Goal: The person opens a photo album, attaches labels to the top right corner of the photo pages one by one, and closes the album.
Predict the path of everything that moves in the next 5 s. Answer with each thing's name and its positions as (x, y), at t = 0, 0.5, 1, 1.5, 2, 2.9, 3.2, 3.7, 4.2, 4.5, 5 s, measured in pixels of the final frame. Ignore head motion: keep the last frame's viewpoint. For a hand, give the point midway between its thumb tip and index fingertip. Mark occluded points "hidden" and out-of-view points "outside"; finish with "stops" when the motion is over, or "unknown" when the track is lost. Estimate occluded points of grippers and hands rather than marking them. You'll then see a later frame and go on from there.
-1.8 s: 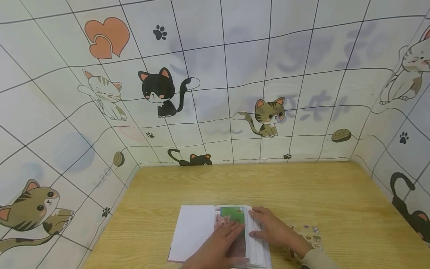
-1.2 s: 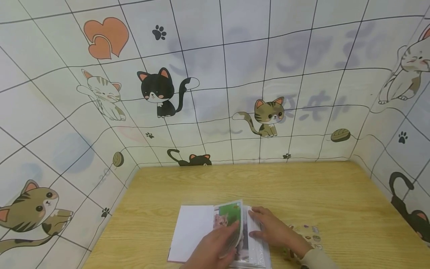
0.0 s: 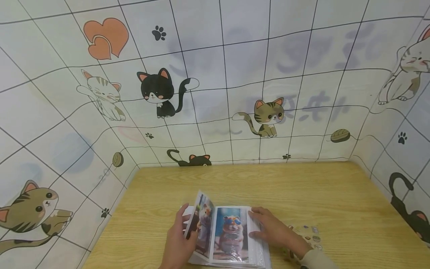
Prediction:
left hand: (196, 218) (188, 218) (185, 218) (184, 218) (182, 220) (183, 222) (185, 223) (194, 219) (206, 218) (214, 219) (239, 227)
right hand: (252, 222) (252, 222) (252, 222) (252, 223) (252, 223) (252, 223) (252, 223) (252, 223) (257, 222) (262, 222) (282, 225)

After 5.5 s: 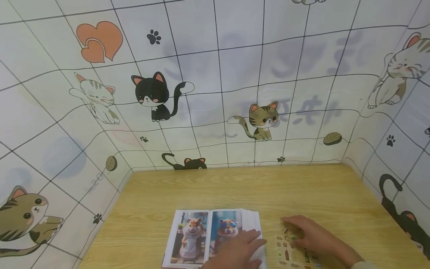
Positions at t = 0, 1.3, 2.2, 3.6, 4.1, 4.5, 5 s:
clear sticker sheet: (294, 251) (294, 251) (295, 248) (291, 245) (288, 244) (284, 247) (280, 248)
left hand: (267, 252) outside outside (274, 227) (273, 221) stops
right hand: (287, 233) (287, 231) (287, 224) (287, 218) (285, 217) (284, 220) (280, 223)

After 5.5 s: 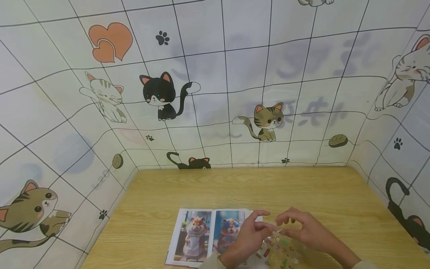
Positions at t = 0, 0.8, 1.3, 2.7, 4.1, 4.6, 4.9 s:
small label sticker: hidden hidden hidden (283, 231) (287, 229) (291, 227) (291, 227)
right hand: (282, 228) (282, 228) (283, 229) (286, 231) (292, 229) stops

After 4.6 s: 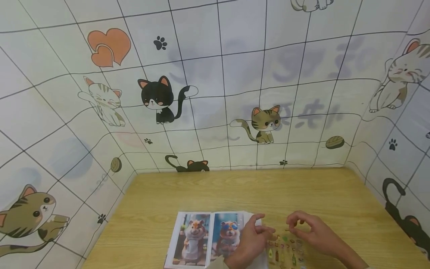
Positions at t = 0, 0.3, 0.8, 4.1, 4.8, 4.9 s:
clear sticker sheet: (286, 250) (287, 250) (292, 252) (289, 239) stops
small label sticker: (289, 229) (289, 228) (292, 229) (249, 219) (216, 216) (212, 217)
left hand: (271, 223) (272, 225) (275, 227) (227, 246) stops
right hand: (292, 229) (293, 229) (296, 230) (251, 217) (218, 215) (215, 215)

